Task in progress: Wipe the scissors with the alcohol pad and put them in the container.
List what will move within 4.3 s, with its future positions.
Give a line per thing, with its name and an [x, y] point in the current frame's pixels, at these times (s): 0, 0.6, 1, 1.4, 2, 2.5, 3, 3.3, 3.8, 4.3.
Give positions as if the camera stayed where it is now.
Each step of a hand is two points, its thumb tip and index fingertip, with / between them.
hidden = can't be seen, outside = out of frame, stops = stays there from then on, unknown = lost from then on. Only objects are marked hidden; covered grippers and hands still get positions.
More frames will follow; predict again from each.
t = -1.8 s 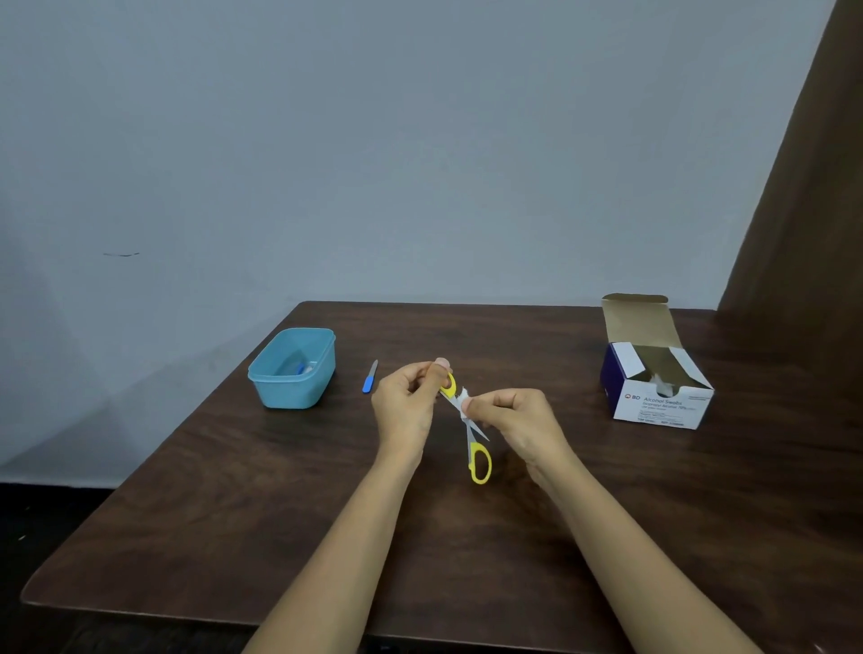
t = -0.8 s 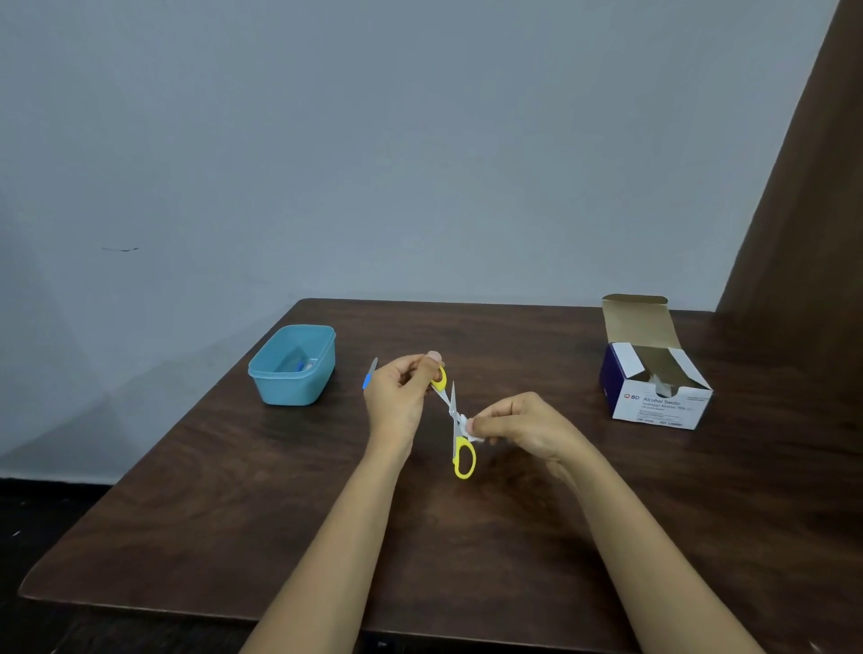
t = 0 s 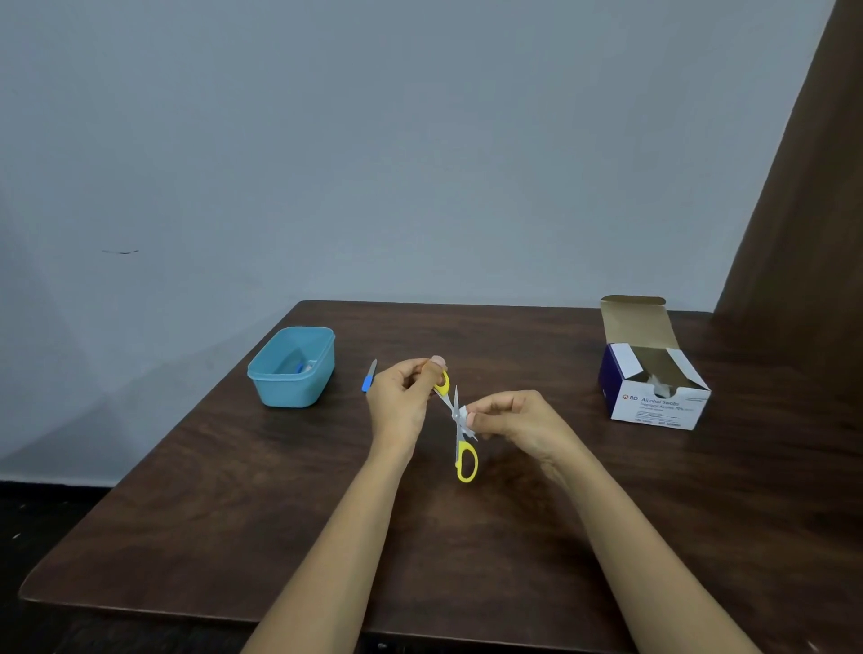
yellow-handled scissors: [457, 418] [455, 420] [450, 418] [434, 396] [435, 392] [437, 394] [441, 397] [440, 399] [441, 398] [438, 390]
left hand: [436, 356]/[444, 365] [435, 356]/[443, 367] [429, 354]/[437, 361] [399, 345]/[407, 353] [398, 347]/[404, 348] [401, 347]/[408, 348] [408, 347]/[413, 348] [409, 346]/[412, 347] [410, 342]/[419, 351] [400, 341]/[407, 347]
right hand: [467, 420]/[461, 416] [460, 432]/[456, 434] [459, 426]/[454, 428] [466, 413]/[465, 417] [471, 412]/[463, 413] [470, 415]/[461, 416] [464, 415]/[462, 419] [466, 418]/[458, 427] [456, 421]/[454, 440] [457, 414]/[459, 432]

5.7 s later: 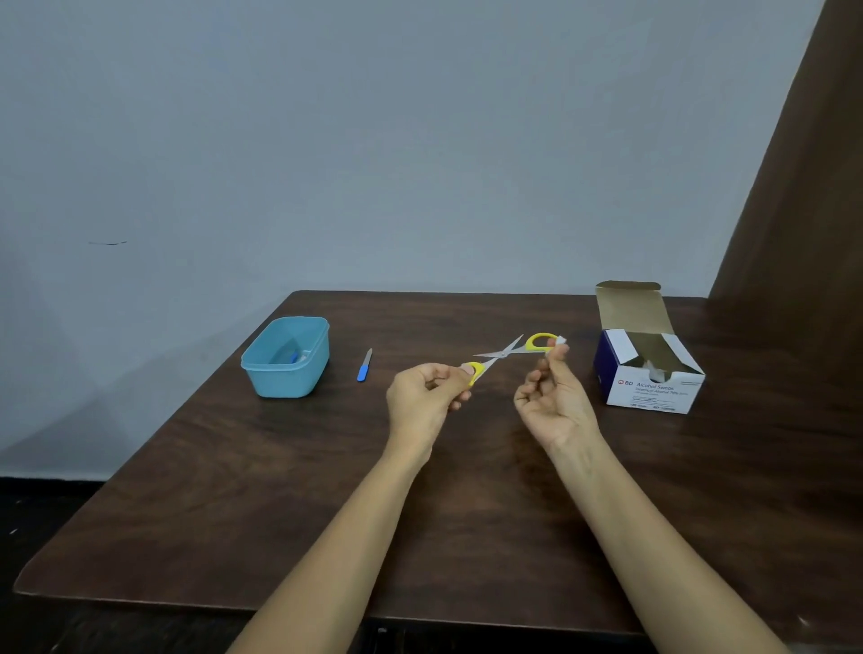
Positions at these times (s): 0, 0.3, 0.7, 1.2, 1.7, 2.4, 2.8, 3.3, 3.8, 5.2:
yellow-handled scissors: [503, 355] [515, 361] [519, 364] [516, 358] [516, 355] [515, 352] [522, 351] [521, 347] [503, 339] [510, 338]
white alcohol pad: [560, 342] [564, 349] [533, 354] [524, 350] [523, 350] [501, 358] [522, 351] [508, 352] [490, 362] [499, 356]
left hand: [466, 369]/[465, 379] [484, 372]/[478, 389] [494, 378]/[487, 390] [490, 372]/[482, 384] [489, 371]/[483, 384] [487, 368]/[478, 382] [492, 373]/[484, 385] [488, 374]/[489, 378] [478, 372]/[478, 379] [490, 374]/[486, 383]
right hand: [555, 338]/[542, 346] [556, 345]/[543, 353] [523, 352]/[516, 353] [514, 350]/[506, 352] [513, 351]/[502, 352] [492, 360]/[486, 359] [515, 349]/[506, 350] [502, 353]/[498, 356] [483, 365]/[481, 365] [492, 357]/[487, 361]

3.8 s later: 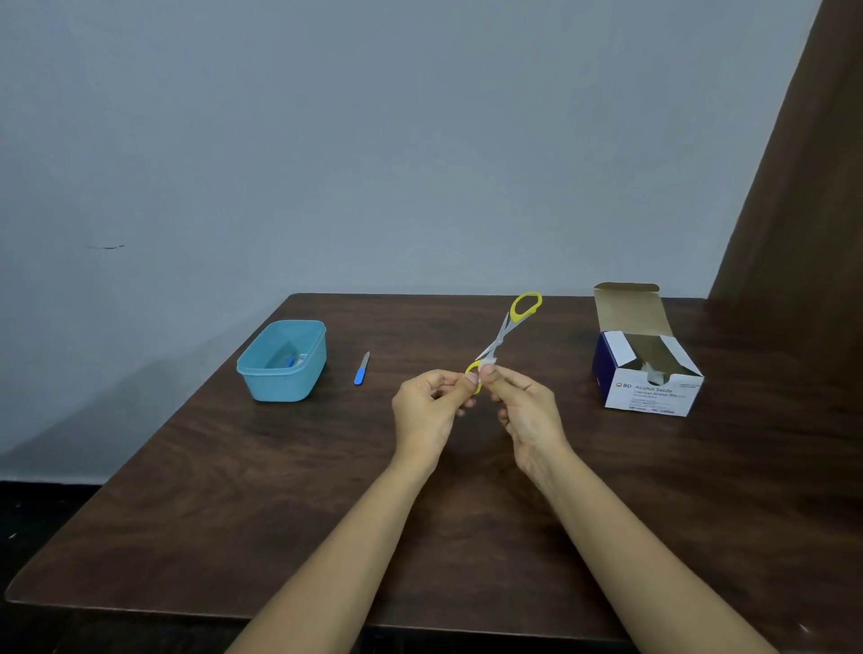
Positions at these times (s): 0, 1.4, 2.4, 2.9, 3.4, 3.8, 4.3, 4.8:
yellow-handled scissors: [499, 341] [506, 340] [489, 331] [468, 337] [441, 369] [467, 355] [513, 367] [517, 363]
white alcohol pad: [487, 364] [496, 358] [480, 371] [486, 368] [482, 370] [527, 337] [568, 344] [531, 352]
left hand: [474, 375]/[474, 382] [486, 377]/[482, 386] [475, 375]/[468, 383] [422, 340]/[428, 349] [398, 335]/[400, 340] [415, 340]/[421, 354] [469, 371]/[468, 378] [482, 379]/[481, 386]
right hand: [480, 368]/[477, 367] [488, 360]/[483, 363] [476, 368]/[468, 375] [485, 370]/[482, 378] [483, 373]/[482, 385] [521, 347]/[509, 351] [554, 339]/[547, 343] [525, 348]/[518, 350]

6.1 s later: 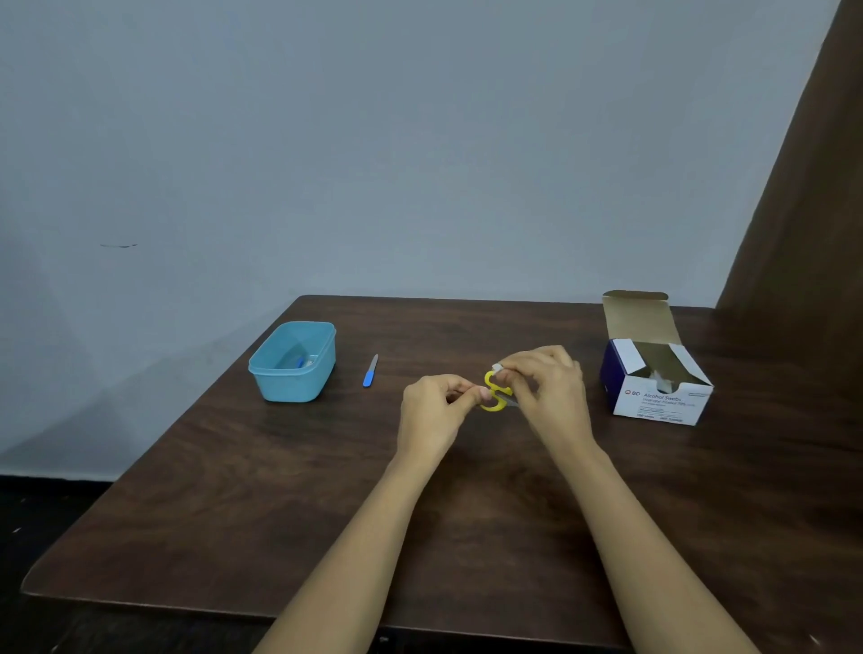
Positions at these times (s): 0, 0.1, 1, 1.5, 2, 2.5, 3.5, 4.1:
yellow-handled scissors: [504, 394] [504, 394] [483, 356] [485, 356] [489, 358] [487, 374] [477, 349] [471, 351]
white alcohol pad: [496, 367] [494, 367] [523, 364] [496, 374] [492, 375] [494, 378] [499, 360] [488, 374]
left hand: [486, 387]/[484, 389] [486, 386]/[481, 389] [461, 370]/[464, 374] [468, 373]/[470, 374] [474, 375]/[477, 380] [469, 368]/[474, 376] stops
right hand: [506, 372]/[498, 368] [506, 372]/[496, 368] [523, 368]/[528, 363] [502, 374]/[497, 366] [492, 371]/[489, 368] [492, 377]/[486, 396] [493, 362]/[477, 359] [480, 376]/[477, 374]

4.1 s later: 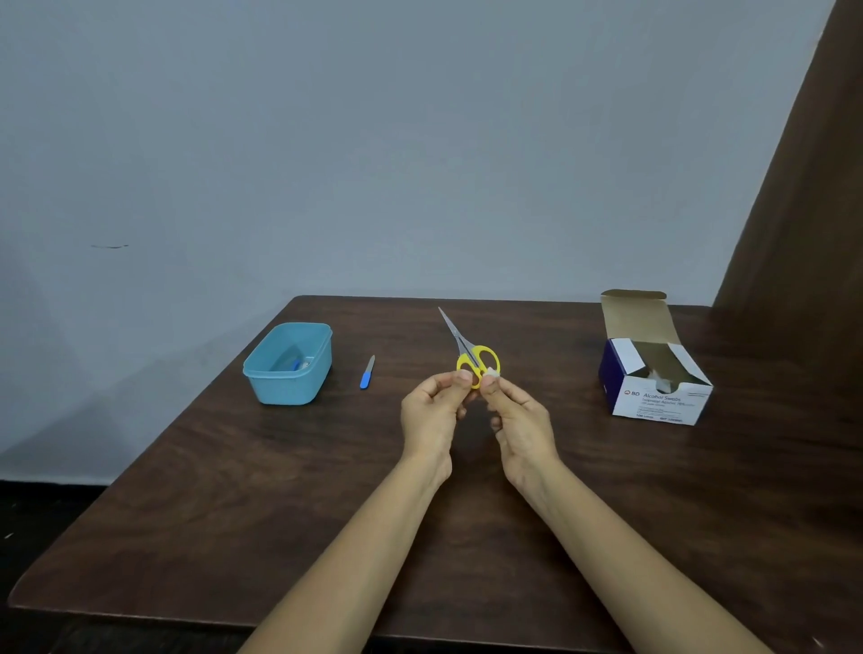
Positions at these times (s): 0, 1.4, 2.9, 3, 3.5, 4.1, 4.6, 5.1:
yellow-handled scissors: [469, 352] [476, 356] [489, 366] [483, 359] [470, 356] [455, 343] [476, 349] [459, 349]
white alcohol pad: [487, 375] [485, 366] [492, 372] [485, 377] [475, 385] [480, 380] [475, 384] [457, 402]
left hand: [471, 374]/[470, 375] [474, 376]/[475, 374] [488, 384]/[490, 389] [481, 380]/[482, 382] [466, 372]/[468, 376] [452, 362]/[453, 364] [472, 376]/[471, 375] [455, 375]/[457, 374]
right hand: [479, 377]/[476, 375] [486, 375]/[485, 367] [495, 370]/[495, 367] [490, 375]/[488, 372] [479, 383]/[479, 380] [486, 378]/[484, 376] [476, 378]/[471, 384] [457, 397]/[455, 403]

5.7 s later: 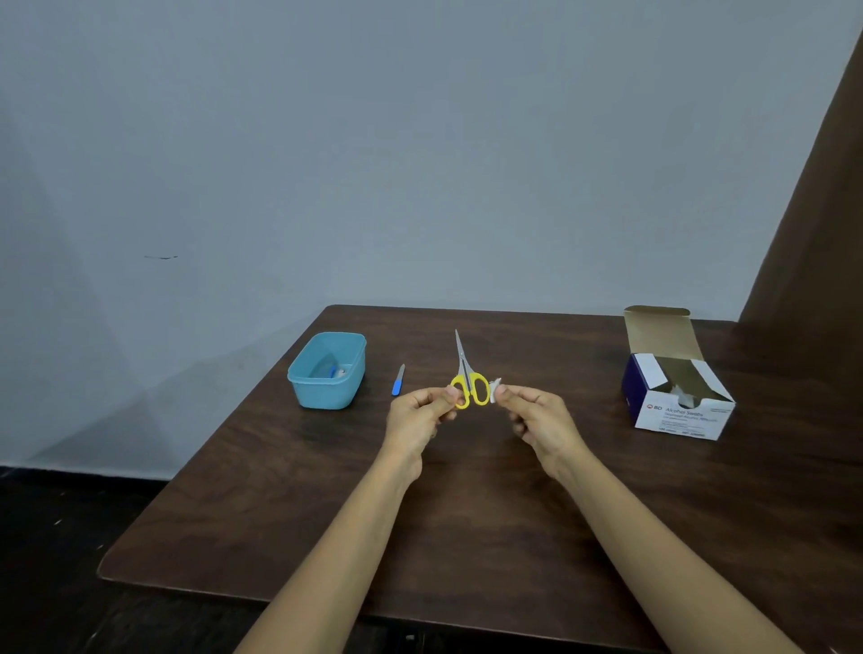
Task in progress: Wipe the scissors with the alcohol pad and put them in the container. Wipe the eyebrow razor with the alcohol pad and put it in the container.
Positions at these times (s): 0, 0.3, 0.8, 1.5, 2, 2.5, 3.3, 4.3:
yellow-handled scissors: [467, 373] [460, 379] [376, 317] [321, 370] hidden hidden hidden hidden
white alcohol pad: [495, 390] [480, 396] [437, 401] [434, 409] [433, 411] [434, 411] [473, 376] [532, 366]
blue-handled eyebrow razor: [398, 380] [398, 380] [398, 380] [398, 380] [398, 380] [398, 380] hidden [480, 356]
left hand: [458, 389]/[462, 394] [454, 395]/[455, 399] [368, 330]/[369, 339] [291, 348]/[293, 338] [311, 353]/[312, 347] [312, 354]/[310, 350] [393, 370]/[387, 362] [467, 369]/[469, 374]
right hand: [492, 389]/[486, 393] [480, 393]/[476, 398] [435, 396]/[434, 407] [430, 400]/[434, 414] [430, 401]/[433, 412] [432, 402]/[434, 412] [472, 376]/[469, 378] [528, 371]/[525, 369]

